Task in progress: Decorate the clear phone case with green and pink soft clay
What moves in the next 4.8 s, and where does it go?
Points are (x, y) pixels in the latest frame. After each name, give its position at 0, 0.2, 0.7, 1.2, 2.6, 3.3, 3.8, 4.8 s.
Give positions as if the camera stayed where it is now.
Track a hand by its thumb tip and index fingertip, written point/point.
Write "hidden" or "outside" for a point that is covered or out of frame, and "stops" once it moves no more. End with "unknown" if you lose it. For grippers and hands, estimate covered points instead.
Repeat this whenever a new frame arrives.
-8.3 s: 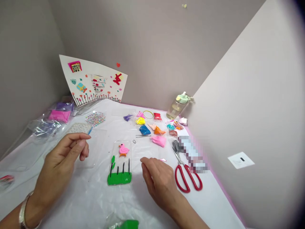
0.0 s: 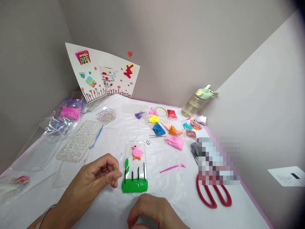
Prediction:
small green clay leaf: (116, 169) hidden hidden hidden (140, 195) (137, 194) (138, 194) (122, 174)
left hand: (122, 170)/(116, 179) (123, 170)/(121, 185) (133, 187)/(123, 200) (134, 187)/(124, 205) (138, 195)/(141, 198) (139, 195)/(138, 200) (138, 195)/(140, 198) (122, 173)/(119, 178)

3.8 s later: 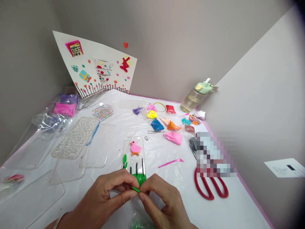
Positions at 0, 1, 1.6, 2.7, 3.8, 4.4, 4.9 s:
small green clay leaf: (136, 189) (119, 170) (120, 170) (122, 171) (122, 170) stops
left hand: (136, 191)/(138, 193) (119, 170)/(117, 174) (118, 166)/(117, 171) (120, 167)/(120, 171) (119, 166)/(120, 170) (120, 165)/(120, 170) (117, 165)/(118, 170)
right hand: (141, 194)/(139, 198) (145, 184)/(143, 189) (146, 179)/(144, 183) (127, 207)/(124, 186) (139, 183)/(135, 177) (140, 182)/(142, 178) (140, 183)/(142, 178)

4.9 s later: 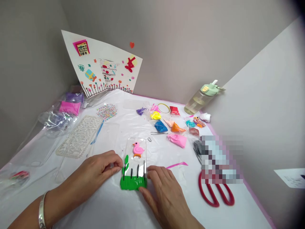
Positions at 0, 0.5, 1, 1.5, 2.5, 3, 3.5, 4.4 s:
clear phone case with clay bird and grass: (135, 163) (134, 164) (135, 163) (138, 166) (137, 170) (137, 170) stops
pink plastic sculpting tool: (175, 165) (175, 165) (175, 165) (174, 166) (178, 173) (176, 171) (171, 173) (141, 187)
small green clay leaf: (123, 170) (122, 170) (126, 166) (128, 168) (130, 173) (129, 174) stops
left hand: (121, 166)/(121, 171) (115, 170)/(119, 173) (125, 164)/(124, 170) (128, 162)/(130, 169) (131, 168)/(130, 174) (130, 169)/(128, 174) stops
right hand: (143, 186)/(145, 181) (147, 185)/(145, 182) (151, 183)/(147, 180) (189, 171)/(177, 169) (196, 180)/(183, 180) (187, 175)/(183, 180) (174, 172)/(173, 180) (149, 197)/(138, 195)

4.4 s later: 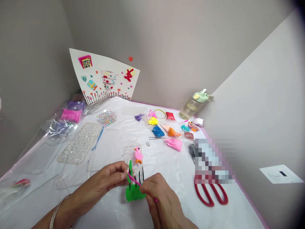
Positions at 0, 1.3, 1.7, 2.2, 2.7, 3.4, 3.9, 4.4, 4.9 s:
pink plastic sculpting tool: (142, 186) (145, 191) (144, 191) (147, 189) (143, 187) (146, 187) (146, 188) (143, 189) (145, 189)
right hand: (149, 195)/(139, 194) (149, 198)/(141, 200) (148, 199)/(140, 200) (153, 196)/(143, 195) (149, 195)/(139, 194) (155, 199)/(142, 193) (151, 200)/(140, 197) (150, 205)/(139, 200) (147, 197)/(139, 197)

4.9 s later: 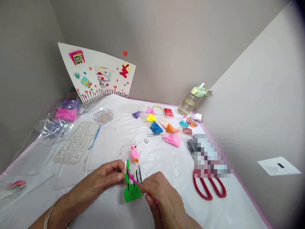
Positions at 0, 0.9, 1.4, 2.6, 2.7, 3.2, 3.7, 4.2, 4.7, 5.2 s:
clear phone case with clay bird and grass: (132, 172) (132, 173) (133, 174) (132, 173) (132, 173) (132, 166) stops
pink plastic sculpting tool: (142, 186) (142, 187) (143, 188) (142, 190) (142, 190) (163, 156) (162, 159) (162, 160) (162, 159) (154, 168)
small green clay leaf: (127, 178) (127, 179) (127, 179) (126, 179) (127, 179) (122, 172) (121, 171) (121, 170) (120, 170) (120, 172)
left hand: (127, 174)/(125, 178) (126, 174)/(125, 179) (127, 175)/(126, 179) (126, 175)/(124, 179) (126, 174)/(125, 179) (121, 169)/(123, 172) (125, 172)/(121, 172) (127, 173)/(121, 173) (126, 172)/(120, 174) (119, 176)/(119, 171)
right hand: (144, 195)/(136, 194) (146, 193)/(137, 195) (145, 194)/(137, 194) (146, 195)/(139, 199) (145, 196)/(139, 199) (170, 154)/(166, 161) (168, 153)/(166, 159) (168, 152)/(165, 159) (168, 152)/(166, 159) (157, 167)/(158, 172)

